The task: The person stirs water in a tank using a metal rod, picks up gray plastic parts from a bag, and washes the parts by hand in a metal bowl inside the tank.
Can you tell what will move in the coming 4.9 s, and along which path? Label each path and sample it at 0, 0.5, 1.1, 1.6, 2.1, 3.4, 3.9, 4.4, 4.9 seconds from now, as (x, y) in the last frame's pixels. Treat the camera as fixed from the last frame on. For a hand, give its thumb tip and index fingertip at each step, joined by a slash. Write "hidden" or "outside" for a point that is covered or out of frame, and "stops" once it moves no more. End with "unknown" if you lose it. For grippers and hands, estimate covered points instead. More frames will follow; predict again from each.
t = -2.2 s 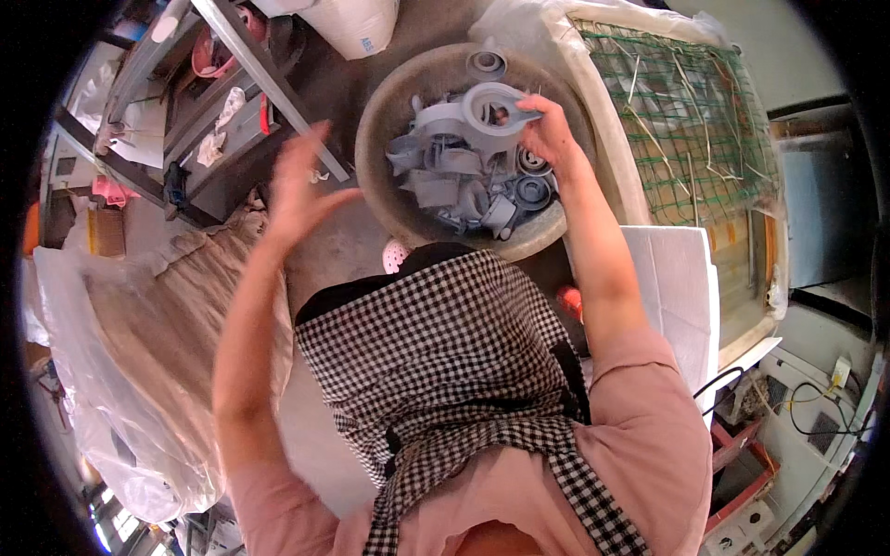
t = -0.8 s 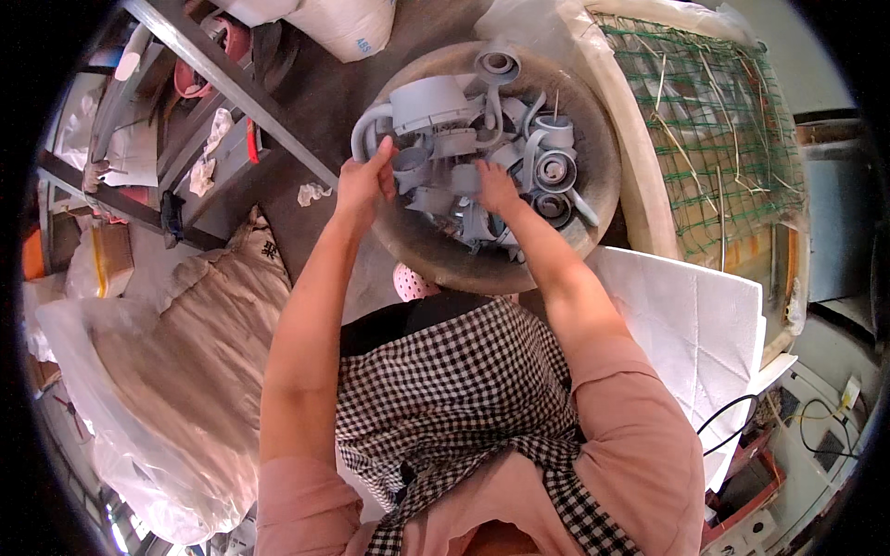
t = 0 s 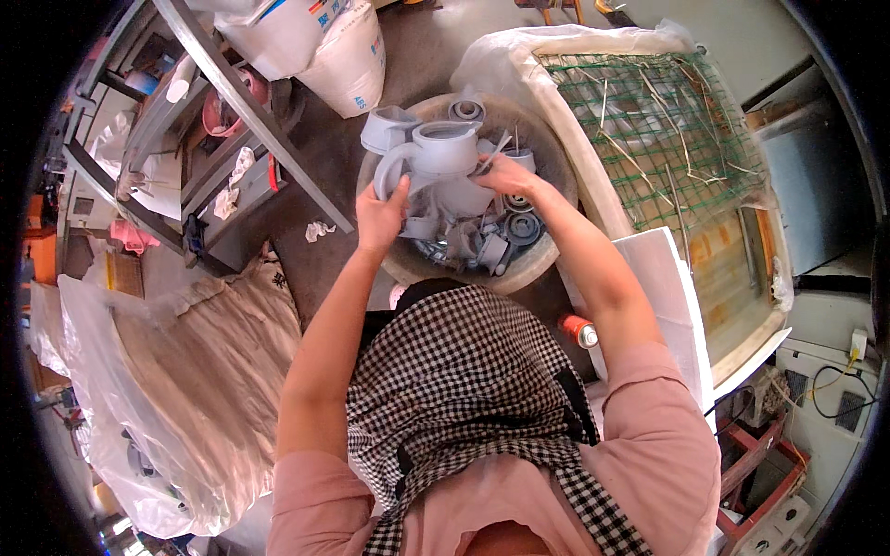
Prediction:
gray plastic ring with handle: hidden hidden hidden hidden hidden (487, 208) (458, 196) (387, 139) (386, 128)
gray plastic ring with handle: hidden hidden hidden hidden hidden hidden (490, 159) (472, 129) (449, 145)
left hand: (407, 177)/(405, 185) (422, 177)/(418, 185) (421, 176)/(414, 179) (417, 176)/(410, 176) (413, 174)/(412, 181) (204, 257)/(195, 252) (456, 205)/(458, 210) (412, 170)/(407, 159) (436, 190)/(413, 179)
right hand: (469, 181)/(465, 163) (480, 181)/(481, 161) (477, 174)/(480, 156) (472, 174)/(475, 155) (475, 168)/(474, 138) (490, 225)/(493, 204) (481, 183)/(480, 180) (490, 152)/(464, 146) (469, 169)/(484, 131)

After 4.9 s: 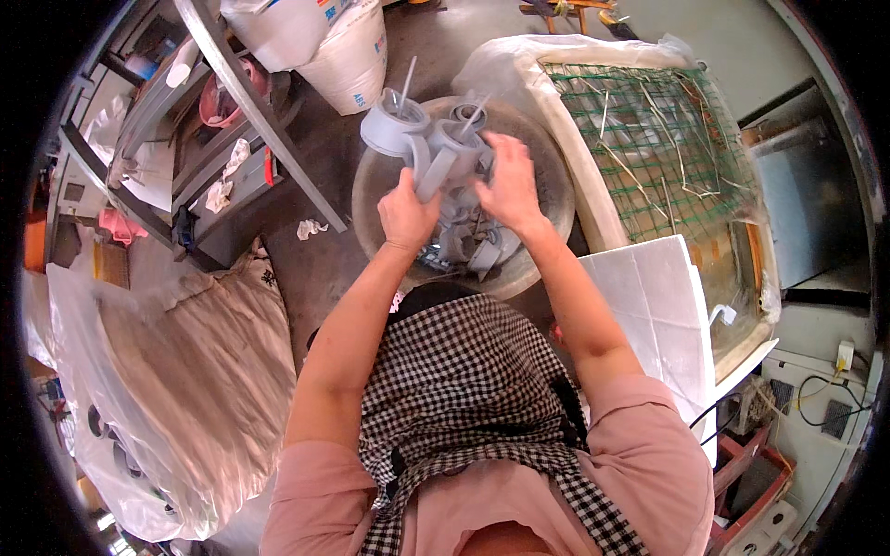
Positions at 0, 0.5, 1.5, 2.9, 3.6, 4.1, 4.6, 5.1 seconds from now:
white foam board: (651, 313) (651, 313) (651, 313) (651, 313) (651, 313) (651, 313) (673, 376) (658, 359)
gray plastic ring with handle: (394, 125) (426, 134) (435, 146) (400, 145) (223, 251) hidden hidden hidden
gray plastic ring with handle: (456, 146) (466, 170) (463, 183) (444, 189) (346, 115) (587, 79) (758, 272) (689, 287)
left hand: (440, 190)/(417, 178) (457, 211)/(442, 189) (462, 211)/(448, 183) (418, 150)/(435, 160) (262, 247)/(254, 244) (69, 362)/(59, 365) (659, 331)/(716, 310) (651, 321)/(691, 306)
right hand: (475, 172)/(493, 135) (461, 195)/(471, 169) (438, 153)/(457, 127) (455, 173)/(452, 182) (359, 164)/(383, 168) (606, 150)/(593, 149) (750, 309)/(754, 310) (692, 325)/(692, 315)

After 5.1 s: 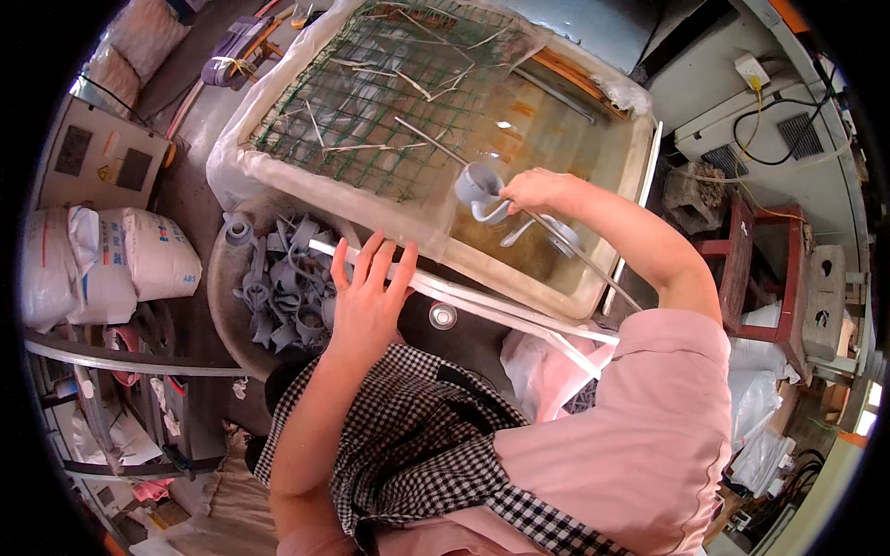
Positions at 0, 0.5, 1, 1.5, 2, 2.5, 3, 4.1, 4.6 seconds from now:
white foam board: (466, 299) (457, 298) (450, 304) (459, 305) (450, 298) (470, 291) (481, 281) stops
long metal rod: (517, 206) (517, 206) (517, 206) (517, 206) (517, 206) (530, 205) (634, 216) (646, 238) (593, 208)
gray plastic ring with handle: (560, 236) (560, 236) (560, 236) (541, 248) (490, 231) (464, 208) hidden hidden hidden
gray plastic ring with handle: (478, 186) (472, 218) hidden hidden hidden hidden hidden hidden hidden
left hand: (400, 292)/(411, 249) (401, 295)/(413, 254) (396, 298)/(402, 265) (391, 296)/(397, 264) (396, 293)/(398, 262) (402, 284)/(405, 254) (394, 276)/(396, 253) (388, 286)/(389, 263) (384, 283)/(382, 263)
right hand: (515, 214)/(510, 203) (494, 231)/(491, 225) (497, 199)/(491, 184) (539, 267)/(551, 253) (480, 230)/(493, 231) (570, 245)/(574, 231) (691, 244)/(691, 231) (676, 253)/(677, 243) (603, 212)/(605, 204)

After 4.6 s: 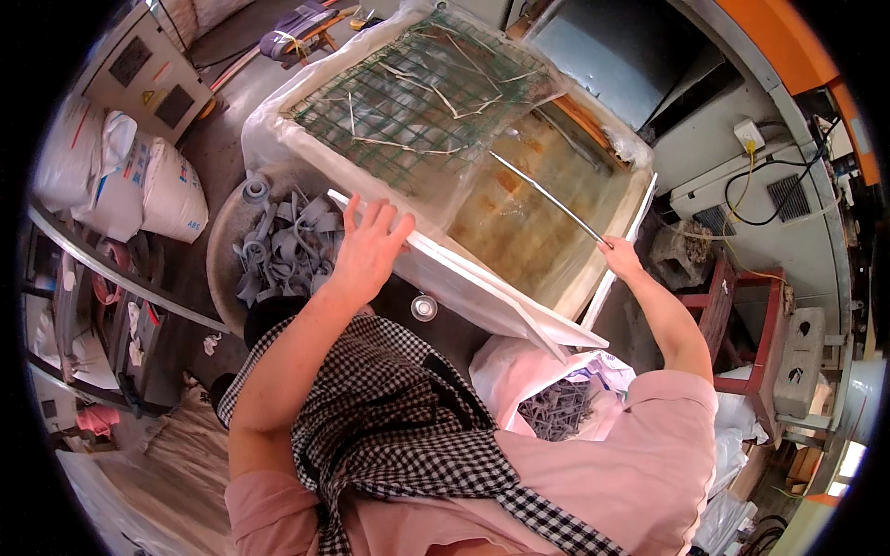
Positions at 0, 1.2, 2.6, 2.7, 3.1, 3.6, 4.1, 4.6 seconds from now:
white foam board: (476, 282) (482, 284) (483, 283) (483, 283) (480, 254) (443, 230) stops
long metal rod: (591, 232) (557, 222) hidden hidden hidden hidden hidden hidden
gray plastic ring with handle: (257, 189) (257, 189) (257, 189) (257, 189) (257, 189) (257, 189) (219, 251) (208, 261)
left hand: (401, 246)/(406, 224) (403, 249)/(409, 222) (249, 269)/(231, 246) (300, 294)/(286, 290) (397, 273)/(401, 228) (274, 326)/(270, 319) (248, 271)/(262, 267) (254, 263)/(254, 251)
right hand: (599, 245)/(602, 240) (562, 228)/(564, 222) (557, 289)/(555, 267) (523, 232)/(526, 215) (224, 190)/(228, 171) (288, 227)/(277, 221) (250, 255)/(256, 244) (259, 232)/(269, 232)

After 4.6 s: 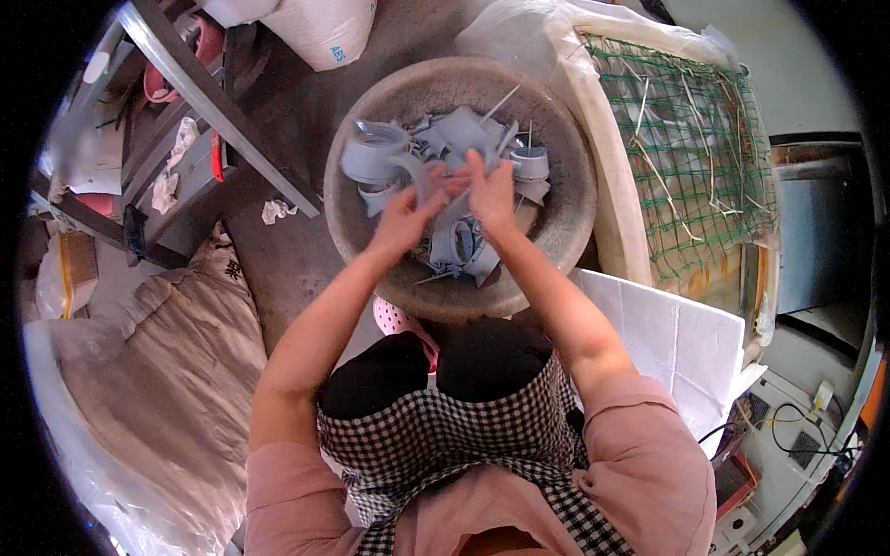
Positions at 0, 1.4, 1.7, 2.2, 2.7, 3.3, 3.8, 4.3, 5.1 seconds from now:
gray plastic ring with handle: (374, 153) (441, 172) (412, 163) (371, 188) (360, 168) (374, 158) (348, 172) (197, 313) (215, 470)
gray plastic ring with handle: (467, 136) (463, 150) (443, 154) (414, 159) (426, 138) (440, 139) (409, 137) (313, 170) (141, 435)
gray plastic ring with handle: hidden hidden hidden (503, 164) (486, 158) (489, 149) (482, 142) (474, 106) (115, 421)
left hand: (439, 195)/(441, 173) (471, 253)/(458, 234) (443, 233)/(420, 225) (395, 189)/(401, 200) (448, 215)/(429, 191) (444, 218)/(423, 198) (411, 160)/(423, 163) (258, 247)/(297, 287) (246, 433)/(251, 425)
right hand: (470, 157)/(476, 162) (440, 196)/(456, 169) (435, 158)/(434, 154) (499, 169)/(489, 159) (480, 177)/(502, 146) (464, 207)/(480, 172) (424, 171)/(422, 152) (386, 188)/(403, 179) (198, 452)/(187, 429)

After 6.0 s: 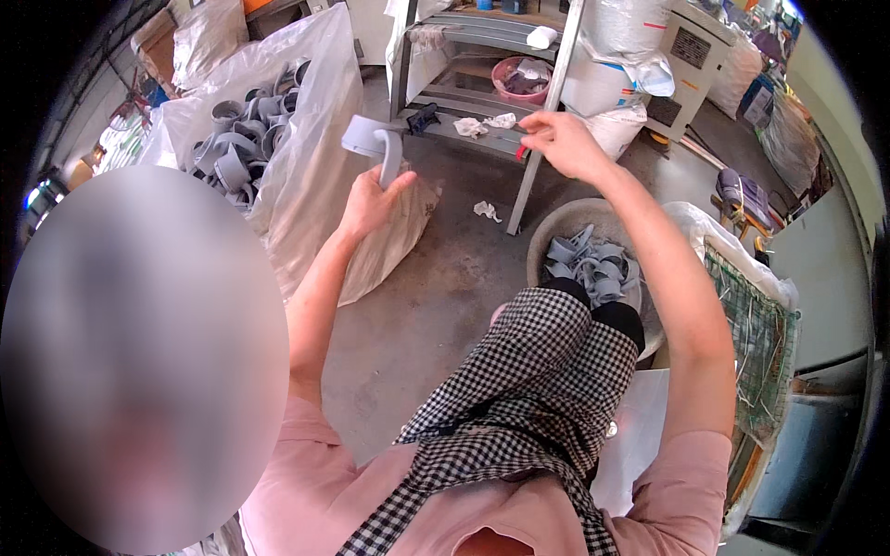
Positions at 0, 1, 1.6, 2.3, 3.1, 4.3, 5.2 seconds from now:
white foam board: (633, 431) (633, 431) (651, 437) (710, 378) stops
gray plastic ring with handle: (369, 138) (777, 433) (674, 459) hidden hidden hidden hidden
gray plastic ring with handle: hidden hidden hidden hidden hidden (614, 287) (594, 201)
gray plastic ring with handle: hidden hidden hidden hidden (569, 275) (607, 247) (606, 235)
left hand: (416, 174)/(404, 187) (745, 455)/(745, 436) (714, 410)/(734, 391) (574, 236)/(577, 225) (562, 275)/(565, 268) (594, 255)/(595, 263) (603, 245)/(594, 244)
right hand: (520, 144)/(517, 121) (756, 464)/(769, 453) (668, 463)/(674, 465) (708, 415)/(707, 411) (604, 289)/(599, 262) (624, 265)/(616, 272) (604, 318)/(609, 310)

